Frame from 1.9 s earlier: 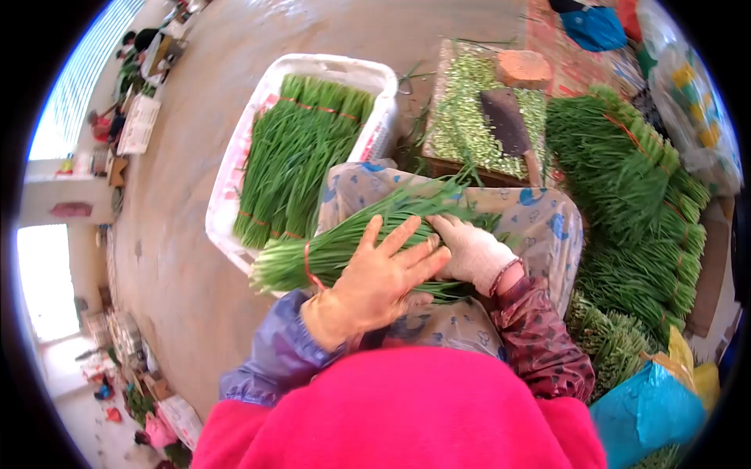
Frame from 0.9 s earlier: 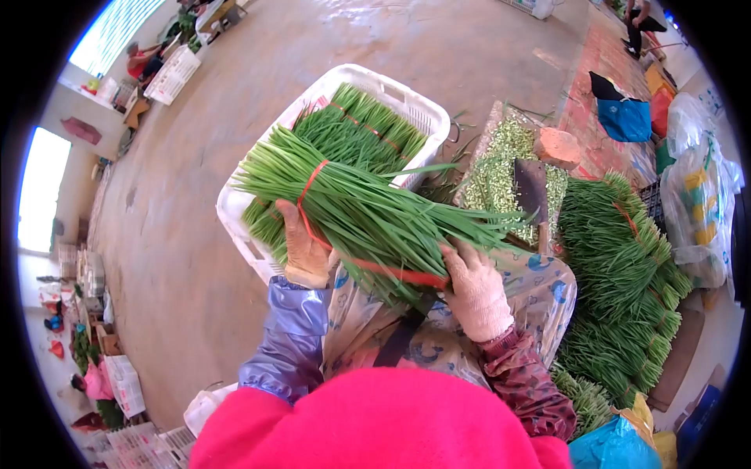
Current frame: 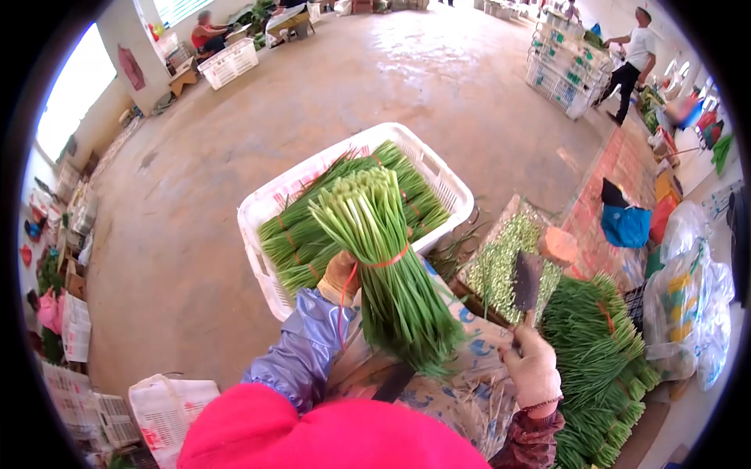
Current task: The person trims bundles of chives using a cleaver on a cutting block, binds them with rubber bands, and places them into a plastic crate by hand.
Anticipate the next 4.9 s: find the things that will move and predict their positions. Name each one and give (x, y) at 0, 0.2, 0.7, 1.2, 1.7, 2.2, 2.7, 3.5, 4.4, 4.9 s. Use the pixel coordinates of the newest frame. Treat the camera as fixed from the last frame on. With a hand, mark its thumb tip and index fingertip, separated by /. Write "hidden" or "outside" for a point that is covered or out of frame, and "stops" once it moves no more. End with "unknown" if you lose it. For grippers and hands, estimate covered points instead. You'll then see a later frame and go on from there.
banded bundle of chives: (390, 270) (401, 283) (456, 294) (443, 291) (454, 298) (459, 304) (456, 301) (458, 305) (455, 301) (462, 300)
left hand: (346, 248)/(388, 222) (362, 265)/(420, 240) (424, 317)/(463, 245) (452, 304)/(447, 267) (463, 317)/(454, 267) (465, 319)/(455, 275) (464, 318)/(455, 277) (469, 317)/(460, 279) (462, 317)/(454, 279) (467, 314)/(455, 272)
right hand: (512, 354)/(513, 330) (439, 350)/(477, 288) (440, 341)/(471, 299) (485, 310)/(495, 290) (491, 266)/(493, 241) (509, 263)/(513, 235) (502, 264)/(505, 243) (480, 250)/(483, 226) (698, 142)/(687, 136) (508, 246)/(503, 228)

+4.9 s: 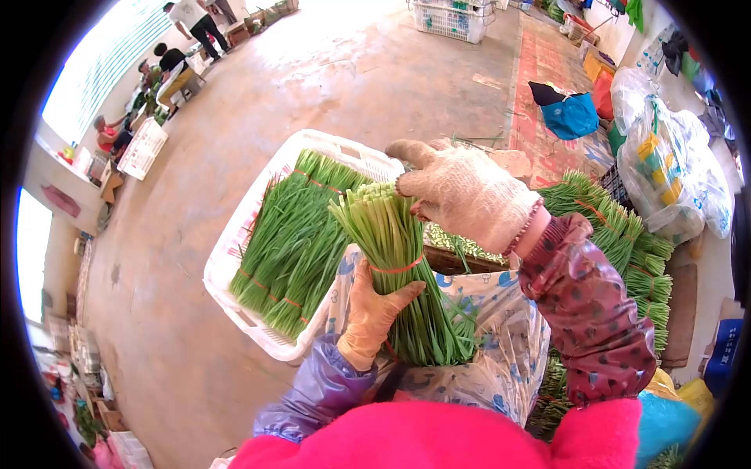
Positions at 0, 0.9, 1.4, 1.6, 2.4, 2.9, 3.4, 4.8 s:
banded bundle of chives: (405, 276) (383, 276) (384, 279) (386, 281) (359, 274) (386, 290) (370, 285) (350, 269)
left hand: (422, 284)/(392, 248) (396, 284)/(376, 255) (395, 293)/(378, 257) (392, 293)/(378, 257) (361, 290)/(361, 257) (376, 318)/(381, 264) (351, 282)/(353, 247) (285, 261)/(291, 239)
right hand: (420, 203)/(404, 187) outside (388, 216)/(392, 211) (396, 213)/(394, 220) (420, 360)/(412, 357) (414, 200)/(402, 194) (443, 276)/(450, 261) (403, 343)/(384, 302)

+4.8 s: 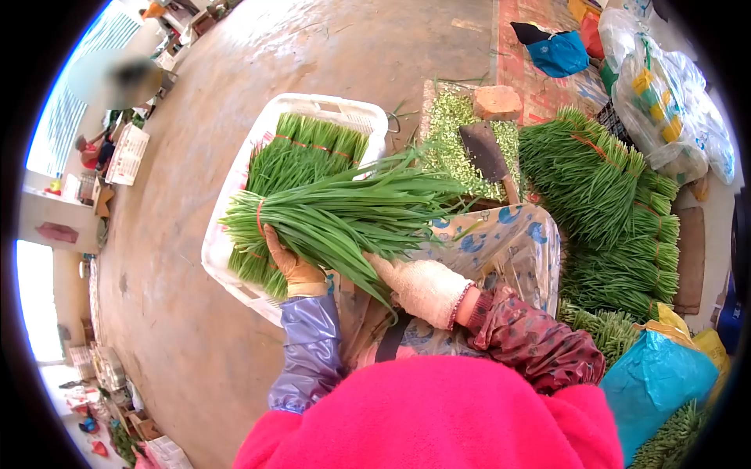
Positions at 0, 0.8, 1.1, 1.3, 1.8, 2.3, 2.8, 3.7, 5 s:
banded bundle of chives: (334, 219) (330, 238) (338, 244) (337, 249) (342, 246) (334, 268) (295, 257) (389, 186) (312, 194)
left hand: (267, 223)/(272, 201) (259, 238)/(272, 214) (262, 249)/(258, 227) (264, 252)/(261, 229) (271, 254)/(275, 232) (262, 268)/(273, 238) (246, 261)/(262, 224) (392, 226)/(365, 143) (334, 232)/(321, 194)
right hand: (399, 292)/(373, 250) (483, 186)/(483, 184) (472, 216)/(469, 216) (443, 232)/(440, 225) (400, 299)/(389, 275) (465, 282)/(462, 261) (377, 297)/(349, 276) (397, 270)/(403, 234) (355, 248)/(344, 190)

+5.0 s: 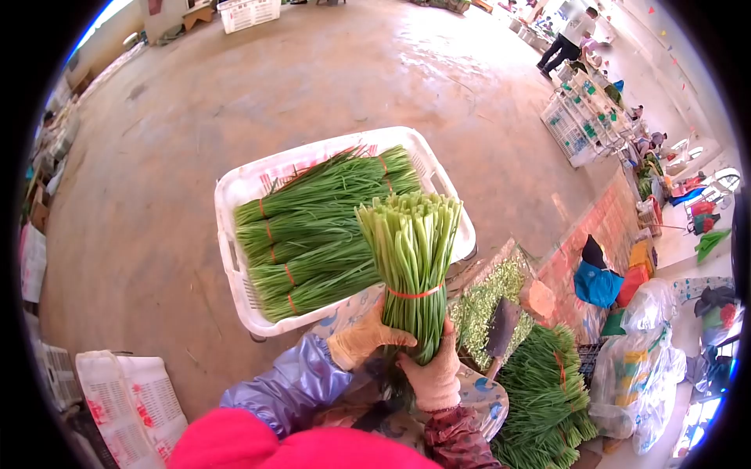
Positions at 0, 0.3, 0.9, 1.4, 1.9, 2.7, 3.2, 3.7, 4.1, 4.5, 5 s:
banded bundle of chives: (413, 287) (408, 309) (426, 343) (434, 355) (448, 373) (462, 398) (466, 380) (462, 366) (462, 360) (451, 335) (453, 346)
left hand: (415, 345)/(417, 293) (412, 363)/(414, 285) (441, 377)/(435, 320) (444, 386)/(437, 328) (439, 398)/(448, 337) (454, 404)/(470, 345) (452, 410)/(461, 339) (466, 395)/(469, 342) (460, 394)/(459, 340) (458, 367)/(446, 316) (459, 354)/(459, 319)
right hand: (402, 354)/(442, 314) (401, 353)/(437, 325) (464, 383)/(475, 353) (465, 383)/(473, 376) (646, 438)/(633, 439) (515, 388)/(514, 377) (527, 367)/(516, 357) (543, 354)/(566, 325) (520, 332)/(519, 323) (496, 362)/(515, 342) (452, 366)/(471, 344)

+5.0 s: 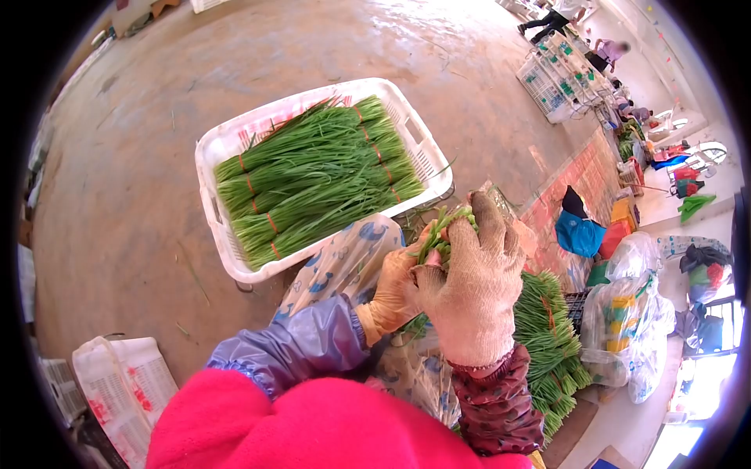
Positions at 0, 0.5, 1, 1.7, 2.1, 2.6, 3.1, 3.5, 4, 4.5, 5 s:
banded bundle of chives: (437, 252) (437, 265) (390, 248) (358, 247) (353, 247) (391, 216) (463, 207) (464, 180) (398, 118) (266, 130) (265, 138)
left hand: (444, 268)/(440, 235) (458, 286)/(447, 227) (402, 246)/(394, 217) (316, 210)/(330, 187) (288, 208)/(305, 184) (393, 238)/(397, 190) (392, 189)/(359, 122) (278, 159)/(251, 133) (268, 144)/(253, 164) (270, 156)/(260, 158) (270, 159)/(255, 157)
right hand: (437, 262)/(452, 232) (457, 239)/(463, 222) (543, 221)/(570, 196) (442, 298)/(461, 264) (389, 332)/(392, 294) (405, 272)/(472, 204) (440, 241)/(489, 213) (457, 218)/(489, 186) (417, 140)/(418, 104) (275, 141)/(261, 117) (276, 143)/(272, 128)

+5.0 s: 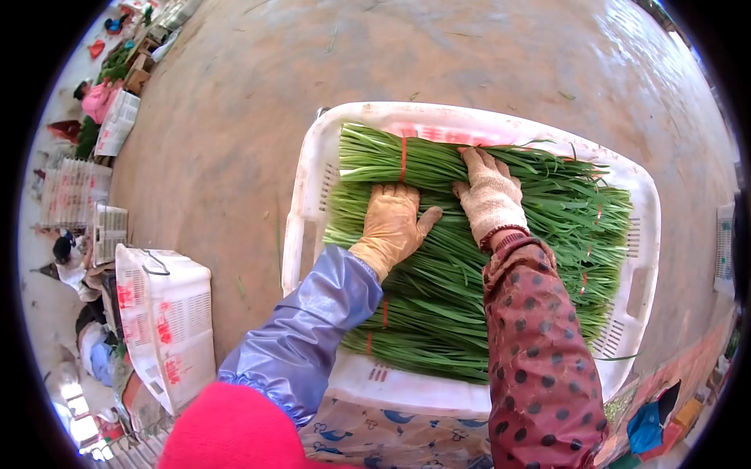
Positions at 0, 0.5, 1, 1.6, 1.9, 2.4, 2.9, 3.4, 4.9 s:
banded bundle of chives: (446, 164) (471, 166) (483, 184) (508, 182) stops
left hand: (436, 212)/(414, 188) (416, 162)/(417, 132) (402, 163)/(399, 141) (442, 175)/(442, 141) (520, 204)/(530, 176) (553, 217)/(573, 188) (509, 460)/(530, 455) (510, 459)/(522, 443) outside
right hand: (459, 188)/(465, 153) (460, 188)/(460, 161) (522, 190)/(534, 171) (588, 390)/(598, 379) outside/(491, 468) outside outside outside outside

